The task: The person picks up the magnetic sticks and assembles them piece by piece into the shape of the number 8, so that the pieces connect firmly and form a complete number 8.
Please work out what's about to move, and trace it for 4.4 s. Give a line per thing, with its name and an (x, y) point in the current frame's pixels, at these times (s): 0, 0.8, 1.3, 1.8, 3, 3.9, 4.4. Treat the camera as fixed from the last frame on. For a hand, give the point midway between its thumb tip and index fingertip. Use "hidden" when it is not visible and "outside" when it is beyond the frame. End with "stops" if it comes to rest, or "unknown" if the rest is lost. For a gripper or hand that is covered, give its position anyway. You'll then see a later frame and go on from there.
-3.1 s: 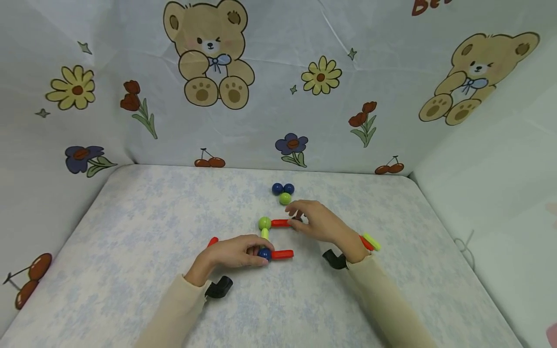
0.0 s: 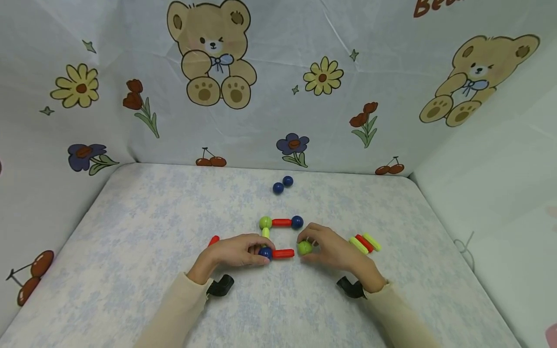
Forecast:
right hand: (303, 254) (301, 259) (300, 258) (304, 257) (355, 243) (354, 247) (350, 251)

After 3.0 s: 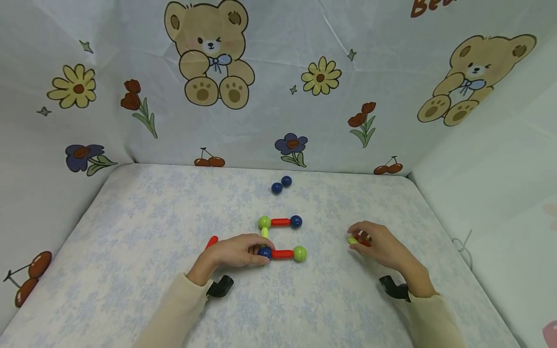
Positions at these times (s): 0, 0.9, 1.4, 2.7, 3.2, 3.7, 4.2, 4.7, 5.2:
yellow-green magnetic stick: (355, 243) (352, 246) (350, 249) (329, 235) (311, 235) (302, 235) stops
right hand: (354, 243) (353, 247) (349, 251) (325, 236) (308, 230) (302, 229) (302, 228) (301, 228) (302, 223)

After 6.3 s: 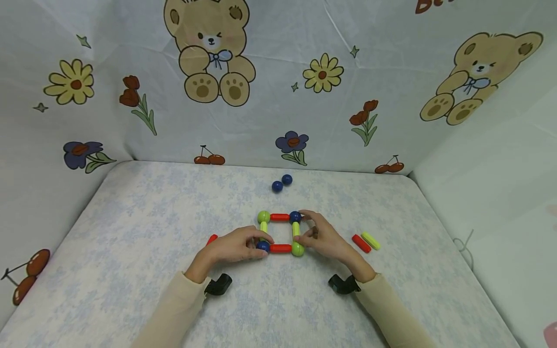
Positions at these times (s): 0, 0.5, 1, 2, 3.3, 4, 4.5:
red magnetic stick: (212, 240) (212, 240) (213, 240) (216, 241) (256, 266) (259, 264) (260, 263)
left hand: (272, 251) (272, 248) (241, 237) (227, 247) (267, 266) (271, 265) (270, 262)

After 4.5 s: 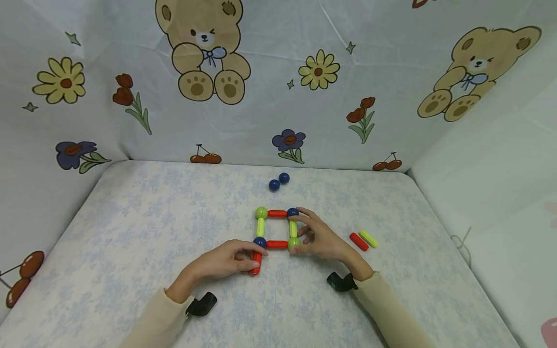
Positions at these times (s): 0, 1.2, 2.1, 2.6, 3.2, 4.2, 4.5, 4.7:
blue magnetic ball: (274, 185) (274, 185) (277, 193) (285, 194) (285, 212) (280, 252) (275, 264) (270, 270)
right hand: (292, 234) (285, 192) (278, 194) (284, 195) (286, 215) (278, 257) (273, 271) (268, 277)

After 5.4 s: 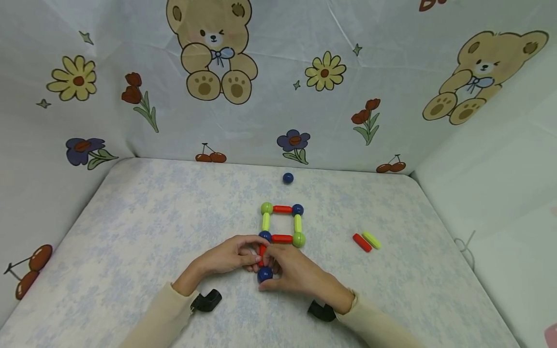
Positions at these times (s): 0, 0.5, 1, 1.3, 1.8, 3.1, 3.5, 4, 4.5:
red magnetic stick: (362, 243) (362, 243) (362, 243) (362, 243) hidden (358, 241) (357, 241) (354, 241) (348, 242)
right hand: (265, 280) (264, 278) (273, 274) (292, 258) (333, 238) (358, 243) (357, 243) (355, 244) (348, 244)

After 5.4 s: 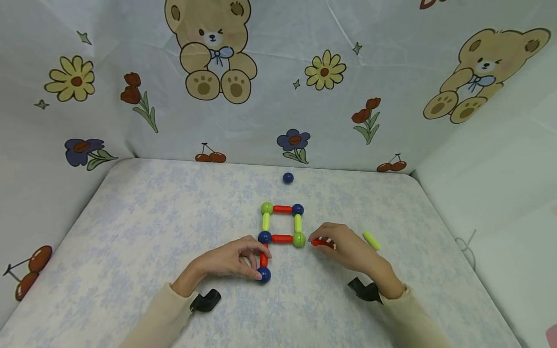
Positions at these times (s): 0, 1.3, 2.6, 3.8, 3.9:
red magnetic stick: (323, 244) (285, 272) (283, 276) stops
left hand: (269, 269) (268, 271) (273, 280) stops
right hand: (317, 247) (281, 275) (282, 280) (301, 197) (300, 190)

